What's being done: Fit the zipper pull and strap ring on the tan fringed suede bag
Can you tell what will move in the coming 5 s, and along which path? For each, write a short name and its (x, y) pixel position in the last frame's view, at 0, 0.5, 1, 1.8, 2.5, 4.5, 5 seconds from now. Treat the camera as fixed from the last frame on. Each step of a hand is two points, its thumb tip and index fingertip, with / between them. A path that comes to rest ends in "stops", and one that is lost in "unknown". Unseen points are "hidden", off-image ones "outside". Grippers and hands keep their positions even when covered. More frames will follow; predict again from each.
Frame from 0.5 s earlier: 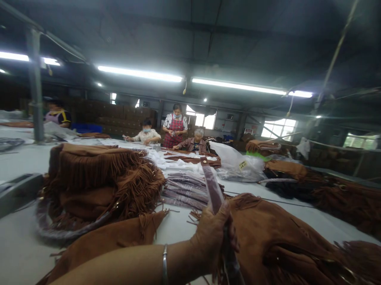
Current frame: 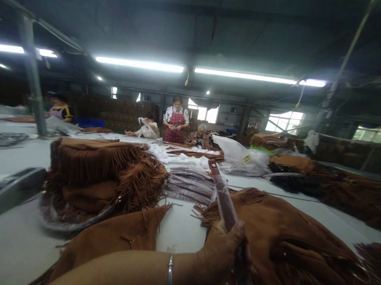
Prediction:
tan fringed suede bag: (113, 244) (113, 244) outside outside (146, 242) (140, 262) (139, 249)
plastic-wrapped brown strap: (235, 236) outside outside (220, 282) (198, 257) (209, 255) (202, 262)
left hand: (243, 219)/(243, 236) (252, 253)/(243, 241) (169, 206)/(163, 206) (192, 217)/(191, 214) (177, 209)/(182, 210) (185, 235)/(182, 240) (179, 221)/(186, 226)

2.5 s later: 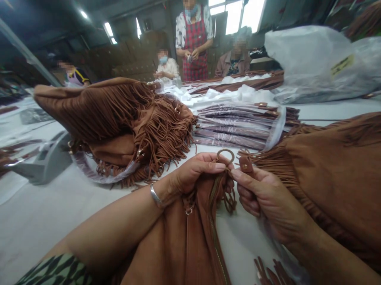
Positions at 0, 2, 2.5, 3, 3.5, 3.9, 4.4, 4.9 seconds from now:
tan fringed suede bag: (173, 253) outside hidden hidden hidden hidden hidden hidden
plastic-wrapped brown strap: (285, 255) (339, 284) outside outside outside outside outside outside
left hand: (223, 169)/(231, 168) (246, 209)/(240, 214) (234, 191)/(246, 195) (228, 172)/(243, 196) (261, 192)/(239, 215) (246, 194)/(248, 201) (238, 181)/(251, 193) (237, 186)/(254, 182)
right hand: (230, 170)/(235, 177) (244, 197)/(265, 204) (238, 169)/(241, 177) (241, 173)/(245, 176) (250, 185)/(254, 194) (247, 181)/(247, 185) (279, 157)/(260, 182) (248, 180)/(256, 199)

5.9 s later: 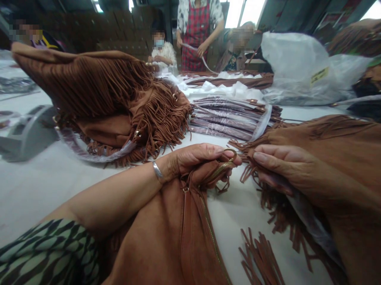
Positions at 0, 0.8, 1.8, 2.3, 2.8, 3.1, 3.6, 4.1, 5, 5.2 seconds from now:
plastic-wrapped brown strap: (308, 218) hidden (299, 227) (301, 225) (304, 224) (312, 231) (313, 230) (307, 228) (304, 221) (302, 222)
left hand: (226, 153)/(236, 160) (234, 156)/(235, 165) (233, 156)/(233, 168) (237, 157)/(234, 172) (237, 159)/(234, 171) (235, 158)/(235, 169) (229, 156)/(234, 167) (234, 158)/(235, 177) (232, 158)/(236, 176) (229, 156)/(235, 168)

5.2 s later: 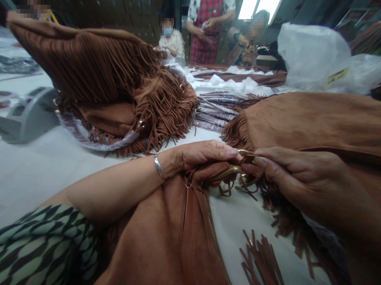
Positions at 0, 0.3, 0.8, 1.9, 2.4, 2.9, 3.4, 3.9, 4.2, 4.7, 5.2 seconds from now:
tan fringed suede bag: (167, 244) (167, 240) (168, 241) (170, 240) (171, 235) (170, 235) (169, 236) (170, 241) (164, 253) (175, 243) (173, 242)
plastic-wrapped brown strap: (323, 234) (315, 229) (311, 228) (319, 231) (311, 225) (307, 226) (308, 235) (312, 233) (307, 239) (323, 229) (332, 229)
left hand: (242, 154)/(246, 168) (245, 153)/(242, 166) (245, 151)/(233, 168) (242, 147)/(240, 163) (242, 143)/(240, 156) (249, 150)/(242, 163) (245, 148)/(239, 167) (257, 154)/(240, 178) (255, 167)/(236, 194) (256, 184)/(238, 187) (257, 191)/(242, 187)
right hand: (263, 160)/(249, 164) (262, 161)/(252, 158) (256, 162)/(252, 162) (252, 159)/(242, 161) (251, 162)/(242, 165) (255, 164)/(249, 170) (253, 159)/(250, 166) (256, 159)/(259, 176) (254, 163)/(258, 181) (268, 154)/(263, 173) (261, 180)/(260, 181)

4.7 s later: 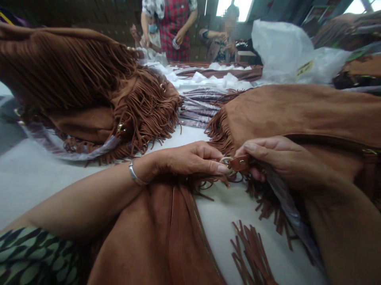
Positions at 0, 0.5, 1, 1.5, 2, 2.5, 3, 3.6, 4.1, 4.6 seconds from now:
tan fringed suede bag: (158, 241) (157, 241) (156, 237) (155, 229) (150, 219) (154, 242) (170, 256) (170, 214) (166, 259) outside
plastic-wrapped brown strap: (288, 206) (294, 204) (296, 200) (294, 199) (295, 198) (349, 244) (324, 228) (257, 184) (277, 178) (302, 188)
left hand: (231, 174)/(218, 179) (234, 180)/(222, 178) (212, 189)/(225, 156) (203, 174)/(208, 161) (215, 167)/(226, 136) (234, 147)/(236, 149) (243, 139)/(226, 149) (243, 132)/(232, 130) (287, 253)/(282, 238) outside/(263, 267)
right hand: (241, 145)/(240, 163) (237, 170)/(237, 170) (239, 156)/(239, 159) (246, 148)/(240, 149) (252, 150)/(241, 145) (228, 160)/(222, 141) (277, 197)/(283, 191) (242, 138)/(247, 147) (330, 232)/(315, 235) (265, 197)/(269, 208)

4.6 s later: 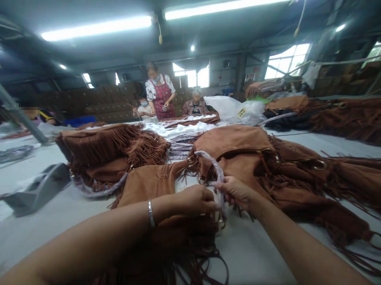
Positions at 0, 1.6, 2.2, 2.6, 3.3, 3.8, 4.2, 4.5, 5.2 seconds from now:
tan fringed suede bag: (155, 230) (156, 219) (161, 224) (150, 215) (150, 206) (151, 211) (146, 206) stops
plastic-wrapped brown strap: (218, 171) (202, 162) (206, 162) (198, 159) (190, 156) (188, 158) (186, 158) (188, 160) (185, 160)
left hand: (222, 209)/(210, 213) (209, 188)/(206, 192) (212, 214)/(209, 213) (198, 190)/(193, 185) (187, 197)/(185, 188) (188, 199)/(187, 191) (182, 190)/(178, 191) (181, 194)/(171, 193) (180, 192)/(172, 191)
right hand: (211, 183)/(216, 189) (201, 187)/(200, 190) (216, 173)/(220, 182) (203, 174)/(207, 180) (183, 178)/(190, 183) (184, 177)/(187, 181) (184, 171)/(189, 175) (185, 174)/(191, 182) (184, 172)/(188, 176)

